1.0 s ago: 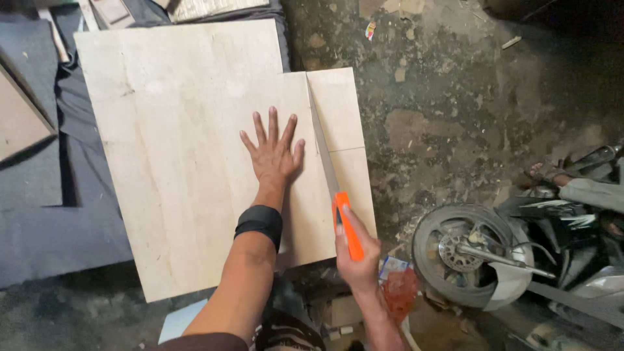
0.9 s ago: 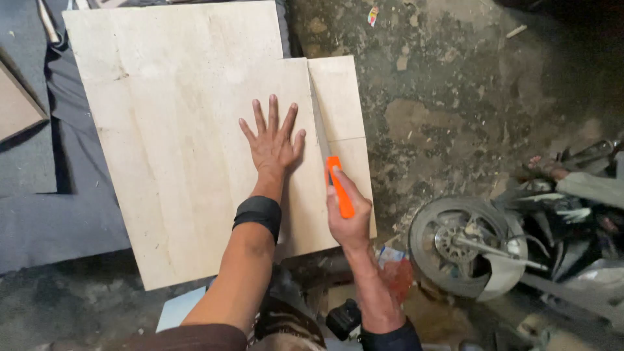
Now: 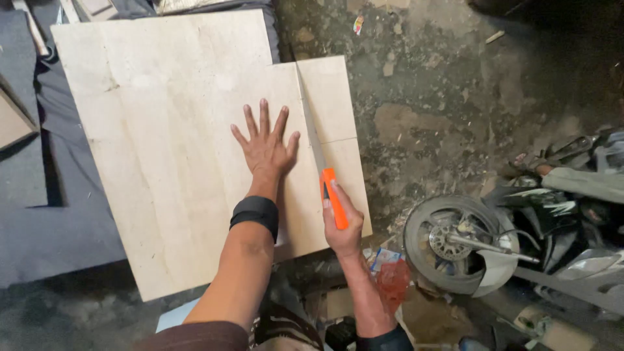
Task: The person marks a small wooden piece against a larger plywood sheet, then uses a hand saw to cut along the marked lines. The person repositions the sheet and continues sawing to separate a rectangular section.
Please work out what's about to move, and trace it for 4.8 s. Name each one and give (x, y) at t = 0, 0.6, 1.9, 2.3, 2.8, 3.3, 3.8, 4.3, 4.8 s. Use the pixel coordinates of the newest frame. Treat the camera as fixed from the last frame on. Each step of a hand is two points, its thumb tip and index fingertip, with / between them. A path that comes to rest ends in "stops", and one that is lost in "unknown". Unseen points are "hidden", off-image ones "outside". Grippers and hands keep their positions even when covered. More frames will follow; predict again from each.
hand saw with orange handle: (320, 158) (319, 139) (327, 164) (325, 164) (331, 155) (335, 177) (327, 158) (329, 180) (319, 147)
left hand: (297, 136)/(286, 109) (301, 130)/(288, 101) (302, 134)/(285, 105) (302, 139)/(289, 111) (300, 141)/(289, 115) (301, 140)/(291, 113) (303, 140)/(292, 112) (297, 137)/(286, 111) (295, 123)/(285, 98)
right hand: (328, 202)/(334, 183) (320, 176)/(327, 158) (326, 190)/(332, 171) (325, 199)/(331, 179) (330, 190)/(333, 170) (337, 210)/(341, 191) (331, 183)/(335, 165) (366, 221)/(371, 183) (357, 188)/(356, 157)

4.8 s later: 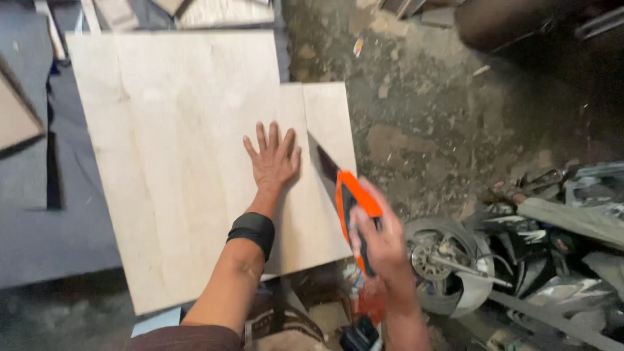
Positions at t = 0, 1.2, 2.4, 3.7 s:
hand saw with orange handle: (340, 181) (339, 122) (389, 205) (275, 153)
small rectangular plywood piece: (329, 117) (338, 108) (193, 212) (387, 44)
left hand: (299, 142)/(292, 117) (324, 99)/(318, 99) (199, 258)/(174, 249) (354, 78)/(351, 65)
right hand: (361, 213)/(362, 183) (338, 125)/(336, 120) (460, 172)/(439, 189) (408, 24)/(395, 21)

